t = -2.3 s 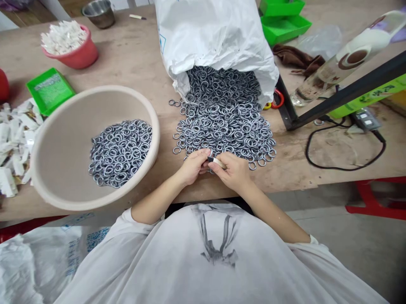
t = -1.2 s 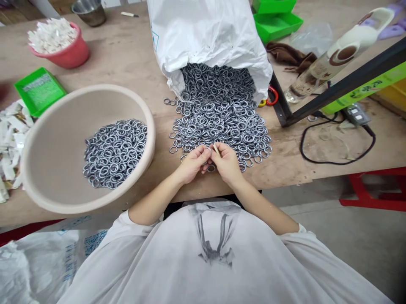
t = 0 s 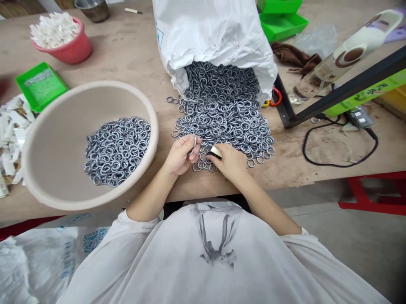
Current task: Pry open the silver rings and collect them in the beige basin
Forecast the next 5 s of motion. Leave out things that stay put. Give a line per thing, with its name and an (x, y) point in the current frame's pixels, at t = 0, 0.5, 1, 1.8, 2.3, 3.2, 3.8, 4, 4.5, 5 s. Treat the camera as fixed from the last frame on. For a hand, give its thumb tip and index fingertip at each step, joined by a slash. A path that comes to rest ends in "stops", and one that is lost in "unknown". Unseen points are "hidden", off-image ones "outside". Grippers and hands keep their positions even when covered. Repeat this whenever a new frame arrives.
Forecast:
small white-handled blade: (215, 153) (212, 158) (223, 152) (226, 154) (212, 160) (246, 149) (226, 154) (225, 154) (231, 150) (223, 147)
handful of silver rings: (194, 143) (188, 147) (190, 150) hidden hidden (204, 160) (205, 163) (205, 164) (203, 159) (200, 155)
silver ring: hidden hidden hidden (213, 158) (206, 154) hidden hidden hidden hidden hidden
silver ring: hidden hidden hidden hidden hidden hidden (214, 156) (211, 156) (216, 167) hidden
left hand: (200, 138)/(200, 144) (192, 132)/(192, 139) (198, 136)/(197, 143) (215, 152)/(212, 163) (211, 145)/(206, 157) (213, 148)/(216, 150) (216, 152)/(210, 160) (216, 151)/(209, 160) (219, 158)/(212, 166) (207, 146)/(207, 146)
right hand: (210, 153)/(214, 149) (206, 160)/(211, 158) (214, 153)/(213, 155) (213, 153)/(212, 153) (206, 161)/(209, 166) (241, 149)/(243, 150) (214, 154)/(220, 158) (217, 155)/(221, 160) (223, 151)/(224, 158) (218, 146)/(220, 145)

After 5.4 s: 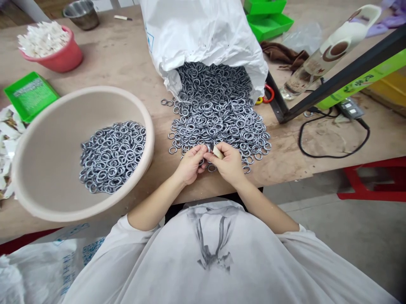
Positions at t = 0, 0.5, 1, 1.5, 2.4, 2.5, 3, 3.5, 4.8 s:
small white-handled blade: (217, 152) (226, 148) (226, 147) (227, 146) (223, 149) (223, 149) (225, 152) (225, 150) (222, 156)
handful of silver rings: (201, 162) (203, 167) (205, 171) (196, 154) (199, 154) (200, 155) hidden hidden hidden
silver ring: (207, 150) (210, 156) (214, 162) hidden hidden hidden hidden hidden hidden
left hand: (210, 145)/(206, 152) (214, 152)/(208, 161) (217, 157)/(210, 166) (201, 143)/(203, 144) (214, 151)/(211, 153) (215, 151)/(211, 155) stops
right hand: (205, 152)/(213, 156) (213, 149)/(217, 154) (216, 152)/(218, 161) (219, 147)/(222, 143) (213, 149)/(215, 154) (213, 150)/(215, 154) (213, 152)/(215, 154) (214, 151)/(214, 150) (211, 158)/(210, 153)

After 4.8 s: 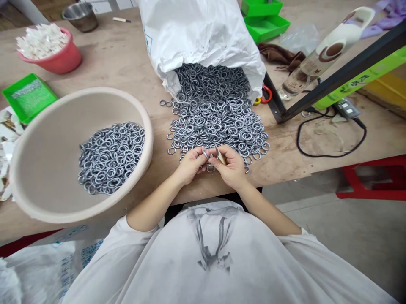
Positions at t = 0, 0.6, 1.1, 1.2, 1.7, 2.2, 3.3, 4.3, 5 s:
small white-handled blade: (220, 156) (222, 155) (224, 153) (225, 153) (224, 154) (228, 154) (221, 152) (223, 153) (220, 162)
silver ring: (206, 155) (205, 157) (209, 160) (209, 160) (210, 162) (208, 160) (205, 157) stops
left hand: (213, 152)/(207, 157) (213, 153)/(210, 156) (218, 158)/(213, 160) (218, 158)/(212, 161) (219, 160)/(214, 163) (218, 157)/(213, 161) (215, 153)/(209, 158) (217, 156)/(212, 160) (214, 153)/(209, 159)
right hand: (209, 158)/(208, 153) (210, 160)/(209, 152) (214, 157)/(214, 155) (214, 157)/(215, 155) (214, 157)/(214, 155) (216, 153)/(218, 151) (215, 155)/(214, 152) (212, 156)/(214, 157) (213, 165)/(215, 167)

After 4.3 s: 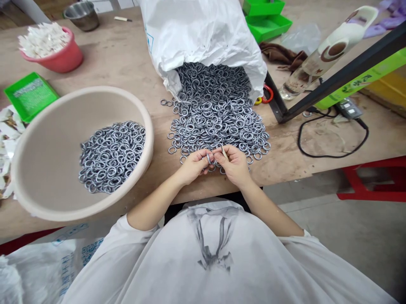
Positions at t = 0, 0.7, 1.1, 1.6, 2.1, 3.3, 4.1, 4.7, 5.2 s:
small white-handled blade: (224, 153) (221, 161) (221, 162) (221, 155) (220, 155) (218, 153) (229, 149) (220, 151) (213, 159)
handful of silver rings: hidden hidden hidden hidden hidden (202, 153) (201, 159) (203, 164) (200, 163)
left hand: (218, 155)/(213, 160) (215, 153)/(210, 159) (216, 156)/(210, 161) (216, 154)/(210, 159) (216, 154)/(209, 159) (212, 149)/(208, 154) (207, 142)/(206, 153) (212, 149)/(209, 158) (209, 145)/(205, 156)
right hand: (213, 156)/(214, 156) (214, 165)/(216, 166) (212, 165)/(216, 168) (212, 158)/(216, 155) (210, 155)/(214, 158) (209, 153)/(209, 156) (212, 152)/(217, 152) (207, 155)/(211, 150) (205, 161)/(211, 166)

